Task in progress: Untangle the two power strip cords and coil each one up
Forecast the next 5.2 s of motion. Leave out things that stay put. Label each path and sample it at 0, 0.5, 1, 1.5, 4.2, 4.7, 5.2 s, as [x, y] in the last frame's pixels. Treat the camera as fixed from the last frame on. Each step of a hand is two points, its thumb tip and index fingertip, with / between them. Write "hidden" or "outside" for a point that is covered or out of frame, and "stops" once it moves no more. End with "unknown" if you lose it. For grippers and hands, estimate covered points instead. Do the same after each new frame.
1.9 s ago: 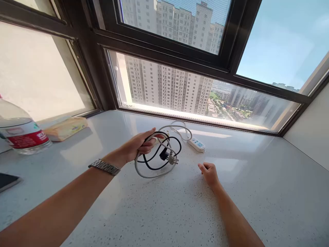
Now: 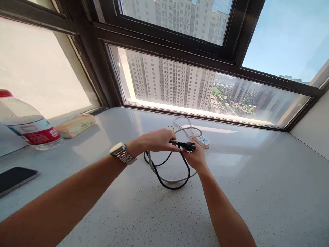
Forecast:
cream power strip with black cord: [169, 152] [171, 151] [169, 153] [170, 153] hidden [160, 138] [161, 137]
left hand: [182, 150]/[169, 148] [185, 131]/[182, 132] [184, 144]/[185, 139] [178, 150]/[181, 136] unknown
right hand: [181, 149]/[184, 149] [202, 133]/[195, 135] [204, 131]/[205, 132] [202, 131]/[200, 133] [163, 174]/[165, 174] [235, 116]/[235, 118] [281, 160]/[282, 161]

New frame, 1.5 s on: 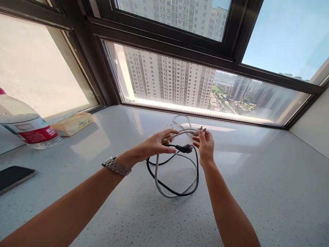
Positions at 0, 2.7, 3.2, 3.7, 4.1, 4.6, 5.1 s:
cream power strip with black cord: [169, 151] hidden [158, 136] [160, 135] [159, 134] [138, 124] [137, 125]
white power strip with grey cord: [198, 139] [200, 139] [200, 139] [205, 143] stops
right hand: [201, 129]/[200, 131] [163, 173]/[164, 172] [235, 114]/[235, 116] [280, 157]/[281, 158] unknown

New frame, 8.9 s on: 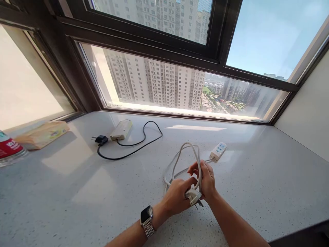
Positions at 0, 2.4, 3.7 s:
white power strip with grey cord: [218, 152] [202, 166] [222, 160]
left hand: [201, 195]/[195, 192] [137, 147]/[130, 157] [195, 194]/[185, 194]
right hand: [202, 160]/[192, 170] [205, 168]/[208, 157] [224, 149]/[216, 147]

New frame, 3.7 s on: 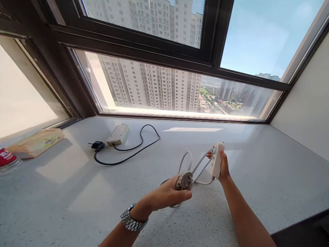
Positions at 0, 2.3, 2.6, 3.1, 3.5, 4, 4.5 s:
cream power strip with black cord: [118, 135] [118, 135] [118, 135] [111, 136] [111, 135] [111, 136] [115, 137]
white power strip with grey cord: [217, 160] hidden [279, 170] stops
left hand: [192, 195]/[183, 196] [180, 164]/[184, 163] [179, 164]/[182, 164] [154, 170]/[149, 165] [175, 180]/[175, 170] [186, 197]/[197, 179] [137, 153]/[138, 169]

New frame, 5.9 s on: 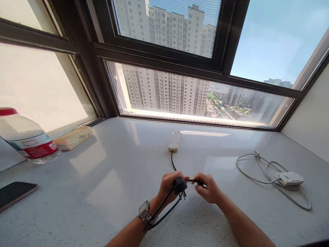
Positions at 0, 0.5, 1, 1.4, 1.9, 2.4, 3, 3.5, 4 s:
cream power strip with black cord: [175, 142] [203, 159] [206, 159] [205, 158] [206, 158] [210, 163] [213, 173] [219, 171] [204, 200]
left hand: [188, 177]/[181, 188] [126, 148]/[126, 159] [191, 184]/[186, 190] [194, 195]/[189, 201] [168, 158]/[160, 169] [164, 156]/[157, 165] [134, 159]/[135, 158] [158, 160]/[156, 167] [199, 190]/[193, 199]
right hand: [197, 188]/[193, 187] [208, 175]/[207, 174] [217, 171]/[204, 175] [211, 167]/[209, 162] [209, 172]/[207, 163] [202, 179]/[203, 163] [224, 180]/[221, 166] [228, 166]/[229, 155] [209, 173]/[203, 168]

